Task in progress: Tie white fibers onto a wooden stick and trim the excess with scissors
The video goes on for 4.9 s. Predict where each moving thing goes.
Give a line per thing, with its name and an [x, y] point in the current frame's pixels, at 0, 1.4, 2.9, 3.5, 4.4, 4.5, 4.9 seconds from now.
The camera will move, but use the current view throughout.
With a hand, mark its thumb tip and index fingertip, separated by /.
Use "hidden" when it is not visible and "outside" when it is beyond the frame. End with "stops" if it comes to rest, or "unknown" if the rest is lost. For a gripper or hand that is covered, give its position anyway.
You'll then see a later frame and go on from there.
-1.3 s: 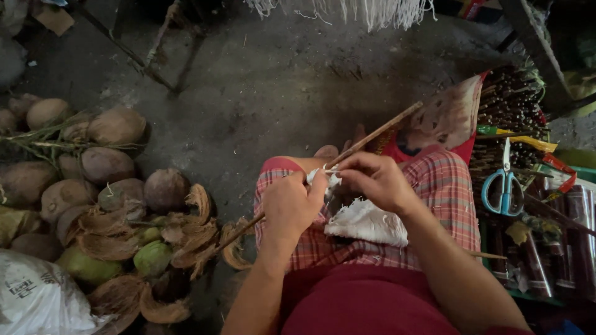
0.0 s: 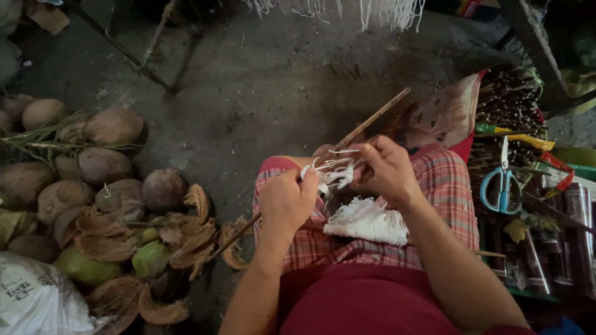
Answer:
thin wooden stick: [314, 172] [317, 174] [316, 175] [309, 177] [324, 161] [323, 158] [327, 168]
left hand: [315, 173]/[305, 188] [327, 175]/[303, 193] [323, 177]/[304, 195] [308, 179]/[305, 171] [317, 170]/[313, 183] [313, 168]/[313, 170] [317, 174]/[310, 185]
right hand: [361, 144]/[355, 149] [340, 164]/[339, 170] [344, 162]/[344, 167] [355, 152]/[354, 144] [391, 164]/[393, 141] [394, 165]/[401, 142] [379, 150]/[367, 153]

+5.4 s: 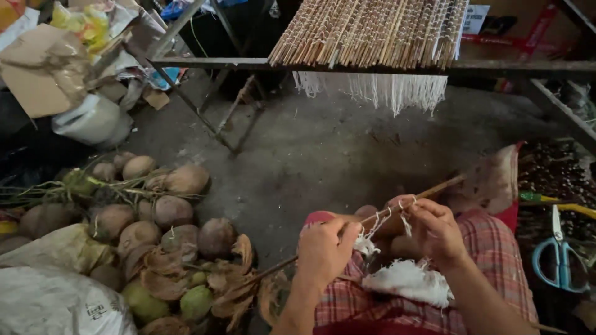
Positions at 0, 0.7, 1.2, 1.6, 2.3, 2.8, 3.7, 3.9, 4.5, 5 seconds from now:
thin wooden stick: [354, 226] [363, 224] [344, 207] [337, 176] [354, 202] [360, 215] [359, 219] [364, 220] stops
bunch of white strings: [369, 236] [380, 237] [374, 224] [365, 205] [371, 221] [374, 232] [375, 233] [379, 234] [369, 231] [366, 232]
left hand: [357, 225]/[351, 233] [365, 226]/[351, 241] [348, 212]/[339, 217] [339, 179]/[331, 186] [362, 201]/[354, 209] [369, 213]/[357, 221] [372, 219]/[360, 226] [376, 223]/[365, 223] [359, 223]/[347, 241] [367, 224]/[344, 238]
right hand: [413, 209]/[406, 206] [421, 215]/[414, 222] [427, 209]/[422, 218] [422, 204]/[420, 212] [428, 196]/[430, 188] [402, 206]/[405, 186] [395, 205]/[390, 220] [388, 207]/[392, 222] [371, 227]/[375, 227] [376, 223]/[376, 229]

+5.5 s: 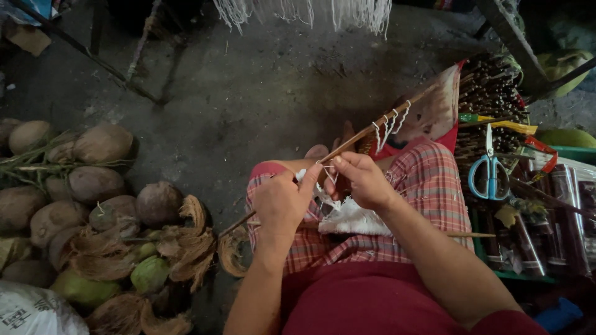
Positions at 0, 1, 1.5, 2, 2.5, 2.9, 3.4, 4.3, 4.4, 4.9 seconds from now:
left hand: [322, 171]/[295, 185] [322, 175]/[299, 186] [320, 173]/[301, 188] [318, 174]/[301, 190] [306, 175]/[298, 195] [306, 170]/[296, 193] [316, 174]/[296, 193] [317, 174]/[298, 195] [317, 173]/[299, 194] [313, 171]/[296, 192]
right hand: [331, 159]/[329, 172] [345, 145]/[339, 161] [335, 152]/[331, 168] [356, 139]/[348, 152] [320, 174]/[325, 168] [317, 180]/[322, 179] [334, 160]/[332, 164] [330, 163]/[330, 165] [332, 162]/[330, 165] [319, 180]/[325, 168]

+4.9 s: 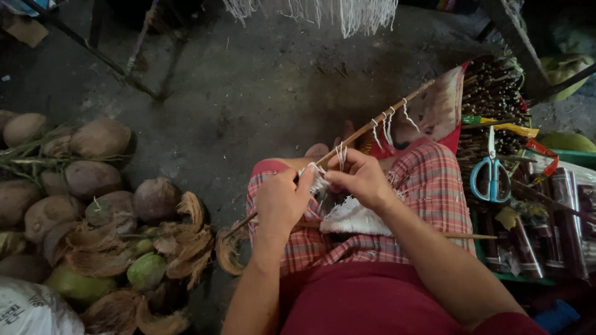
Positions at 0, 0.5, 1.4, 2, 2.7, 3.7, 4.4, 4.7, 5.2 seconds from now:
thin wooden stick: [326, 158] [326, 160] [327, 159] [325, 160] [325, 157] [335, 148] [331, 152] [328, 150] [324, 149]
left hand: [316, 170]/[298, 190] [317, 173]/[301, 190] [323, 173]/[296, 189] [322, 174]/[297, 192] [319, 171]/[295, 190] [322, 159]/[303, 187] [326, 167]/[302, 181] [320, 163]/[301, 178] [316, 163]/[297, 180]
right hand: [322, 178]/[328, 166] [328, 166]/[330, 170] [327, 167]/[330, 174] [353, 145]/[348, 153] [327, 176]/[326, 172] [318, 171]/[321, 170] [335, 157]/[333, 160] [340, 155]/[337, 161] [332, 161]/[330, 164]

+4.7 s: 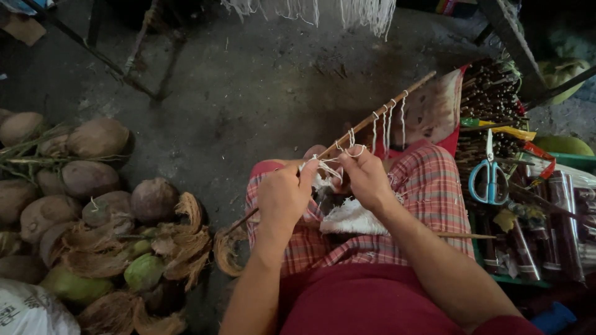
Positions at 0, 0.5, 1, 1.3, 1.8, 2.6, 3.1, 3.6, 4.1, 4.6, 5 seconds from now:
thin wooden stick: [328, 152] [324, 151] [324, 152] [326, 158] [313, 144] [326, 146] [323, 145] [321, 149] [323, 148] [318, 150] [310, 142]
bunch of white strings: [325, 173] [321, 175] [321, 175] [322, 175] [312, 173] [320, 172] [317, 171] [320, 175] [318, 173] [315, 172] [309, 168]
left hand: [320, 164]/[301, 180] [315, 164]/[296, 181] [316, 165]/[297, 180] [323, 169]/[298, 185] [295, 167]/[287, 180] [312, 165]/[293, 167] [312, 163]/[294, 167] [309, 167]/[293, 173] [309, 165]/[292, 171] [307, 161]/[288, 164] [299, 153]/[282, 160]
right hand: [340, 157]/[336, 163] [332, 162]/[329, 166] [333, 161]/[330, 166] [339, 156]/[333, 162] [326, 189]/[339, 190] [345, 144]/[341, 144] [353, 149]/[348, 149] [381, 135]/[374, 142] [351, 163]/[346, 146] [350, 165]/[345, 145] [347, 173]/[338, 152]

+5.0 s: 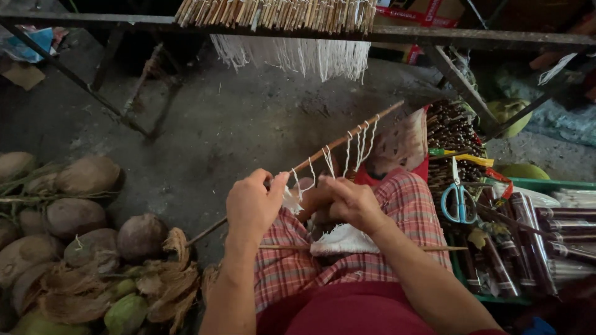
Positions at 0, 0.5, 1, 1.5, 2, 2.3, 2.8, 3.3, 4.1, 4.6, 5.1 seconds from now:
thin wooden stick: [298, 168] [302, 171] [305, 177] [308, 176] [300, 163] [303, 168] [320, 171] [324, 180] [314, 167] [295, 136] [289, 128]
bunch of white strings: [298, 193] [300, 195] [305, 198] [304, 196] [299, 187] [299, 195] [311, 197] [315, 202] [323, 183] [324, 155] [319, 154]
left hand: [288, 178]/[274, 185] [293, 179]/[279, 186] [300, 183]/[285, 189] [300, 184]/[284, 190] [290, 176]/[274, 185] [295, 177]/[274, 187] [310, 181]/[287, 193] [316, 188]/[290, 200] [301, 180]/[274, 201] [284, 146]/[256, 175] [283, 139]/[258, 165]
right hand: [332, 197]/[323, 178] [325, 185]/[327, 156] [340, 179]/[343, 152] [332, 183]/[328, 175] [338, 229]/[344, 224] [337, 166]/[334, 156] [350, 162]/[343, 159] [357, 175]/[354, 185] [364, 168]/[362, 178] [345, 175]/[345, 184] [350, 172]/[352, 182]

